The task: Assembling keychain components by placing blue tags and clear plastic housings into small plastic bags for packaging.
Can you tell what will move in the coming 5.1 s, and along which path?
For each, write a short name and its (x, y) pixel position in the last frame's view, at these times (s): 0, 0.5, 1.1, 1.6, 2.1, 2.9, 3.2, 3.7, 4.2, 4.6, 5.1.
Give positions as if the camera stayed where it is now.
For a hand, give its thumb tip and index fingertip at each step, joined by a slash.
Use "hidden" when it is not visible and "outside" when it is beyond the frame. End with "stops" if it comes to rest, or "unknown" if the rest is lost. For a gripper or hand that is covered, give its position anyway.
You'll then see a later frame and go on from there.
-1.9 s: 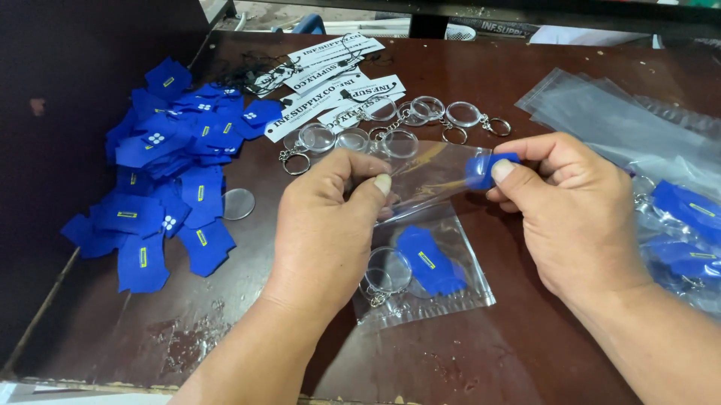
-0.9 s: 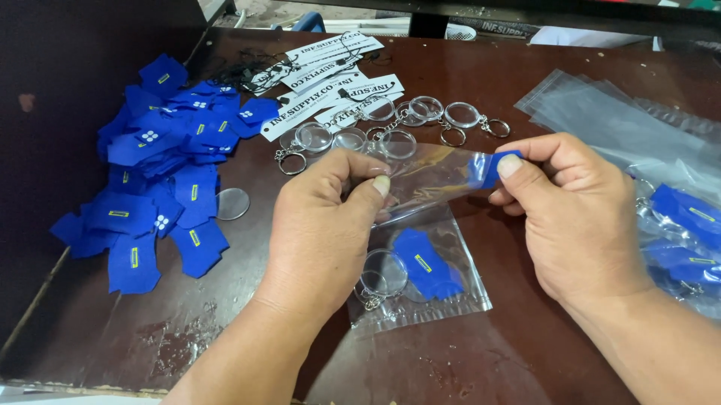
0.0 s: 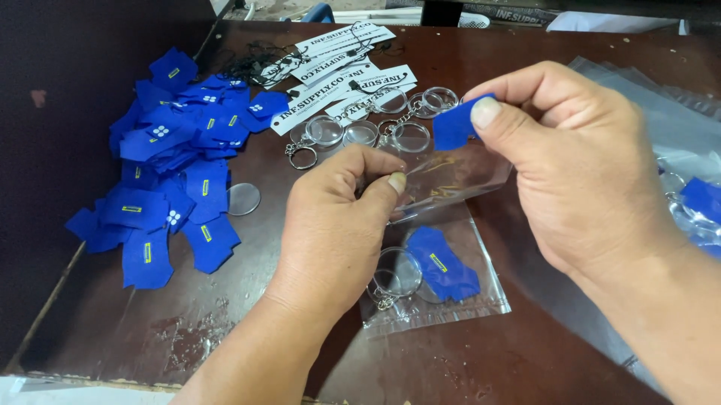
clear plastic bag containing a keyring and blue tag: (437, 228) (436, 230) (433, 239) (434, 239) (432, 241) (431, 244) (431, 251) (429, 255) stops
small blue fabric tag: (462, 121) (453, 145) (467, 123) (468, 113) (458, 134) (453, 123) (446, 135) (453, 154) (456, 173) (441, 188) (456, 118)
left hand: (396, 180)/(406, 180) (397, 181)/(405, 177) (398, 172)/(406, 183) (398, 166)/(404, 187) (398, 171)/(405, 185) (400, 178)/(405, 190) (404, 182)/(408, 188) (415, 198)/(425, 188) (422, 201)/(426, 194) (417, 195)/(425, 193) (418, 194)/(422, 190)
right hand: (473, 109)/(471, 101) (455, 139)/(456, 128) (476, 108)/(479, 105) (475, 90)/(478, 88) (465, 119)/(467, 106) (459, 105)/(460, 95) (450, 116)/(447, 108) (457, 140)/(458, 132) (461, 158)/(456, 153) (454, 177)/(439, 172) (464, 121)/(468, 108)

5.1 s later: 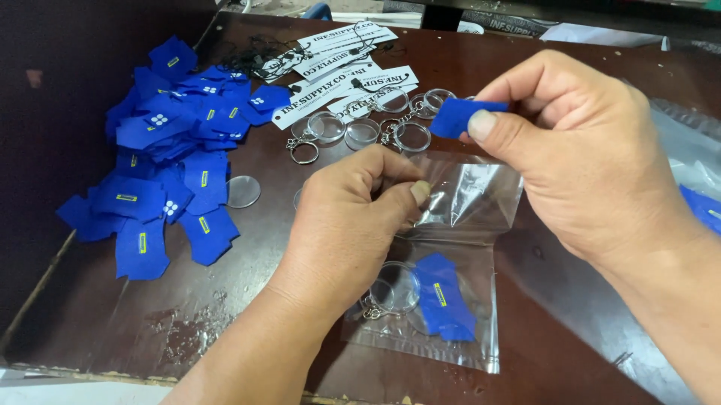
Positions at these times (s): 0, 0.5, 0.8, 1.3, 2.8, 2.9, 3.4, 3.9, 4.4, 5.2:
small blue fabric tag: (462, 117) (457, 140) (460, 164) (458, 142) (473, 139) (470, 146) (463, 138) (478, 128) (484, 138) (480, 126)
left hand: (422, 191)/(425, 187) (424, 193)/(424, 185) (420, 188)/(425, 182) (411, 175)/(418, 179) (407, 176)/(415, 176) (408, 173)/(416, 173) (408, 173)/(415, 175) (403, 170)/(412, 177) (405, 170)/(414, 176) (407, 174)/(413, 174)
right hand: (469, 120)/(475, 107) (471, 138)/(468, 146) (474, 158)/(452, 176) (478, 145)/(456, 176) (496, 139)/(514, 168) (492, 142)/(490, 162) (493, 134)/(487, 167) (510, 124)/(488, 134) (512, 134)/(490, 142) (515, 106)/(498, 119)

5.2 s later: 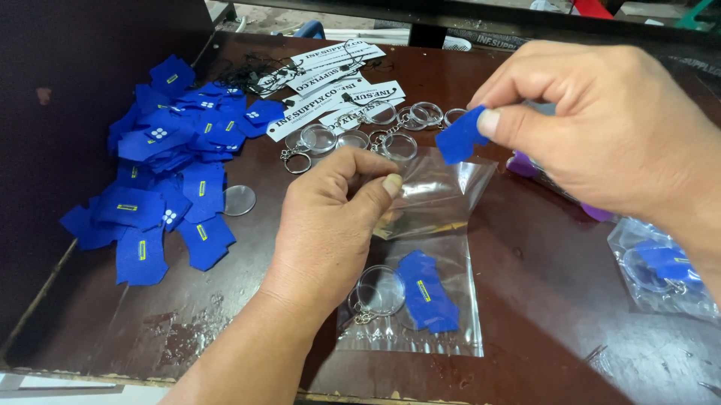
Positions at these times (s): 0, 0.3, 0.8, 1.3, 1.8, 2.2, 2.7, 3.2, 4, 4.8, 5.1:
clear plastic bag containing a keyring and blue tag: (415, 249) (415, 247) (415, 248) (415, 245) (414, 241) (413, 235) (420, 195) (479, 169) (378, 187) (405, 222) (407, 215)
small blue fabric tag: (462, 136) (459, 154) (472, 137) (459, 160) (442, 162) (422, 200) (422, 200) (422, 200) hidden (477, 168) (490, 155)
left hand: (394, 181)/(399, 181) (394, 181)/(399, 179) (394, 183)/(397, 178) (393, 180)/(397, 175) (385, 170)/(391, 173) (368, 154)/(379, 165) (324, 147)/(338, 116) (281, 122)/(347, 118) (315, 175)/(332, 180) (364, 171)/(378, 178) (371, 164)/(381, 174)
right hand: (489, 117)/(475, 130) (484, 136)/(478, 153) (503, 127)/(499, 145) (479, 152)/(482, 164) (456, 158)/(454, 168) (453, 154)/(452, 171) (494, 108)/(484, 114) (608, 53)/(576, 84) (413, 220)/(402, 196) (465, 178)/(460, 160) (489, 158)/(470, 147)

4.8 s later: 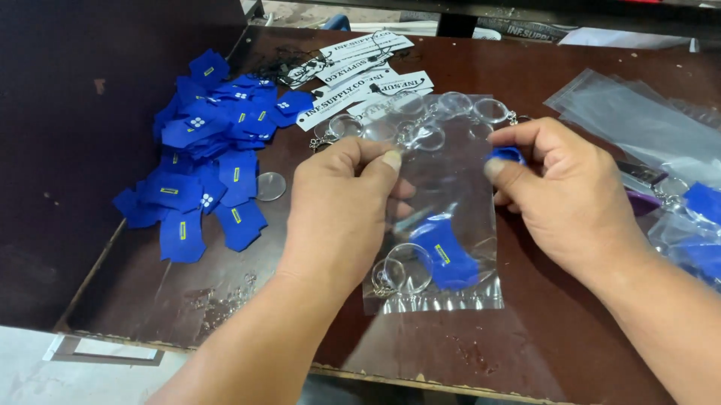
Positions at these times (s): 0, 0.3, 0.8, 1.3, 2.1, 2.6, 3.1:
clear plastic bag containing a keyring and blue tag: (431, 208) (434, 201) (437, 209) (440, 219) (440, 222) stops
small blue fabric tag: (506, 158) (521, 144) (545, 85) (512, 75) (480, 136) (490, 100) (486, 150)
left hand: (392, 157)/(405, 165) (399, 150)/(409, 161) (405, 155)/(408, 173) (408, 170)/(411, 188) (416, 178)/(415, 192) (417, 179)/(417, 189) (410, 175)/(415, 187)
right hand: (494, 166)/(490, 148) (520, 146)/(499, 135) (547, 79)/(554, 66) (527, 66)/(532, 49) (497, 115)/(485, 113) (510, 68)/(504, 75) (502, 126)/(495, 142)

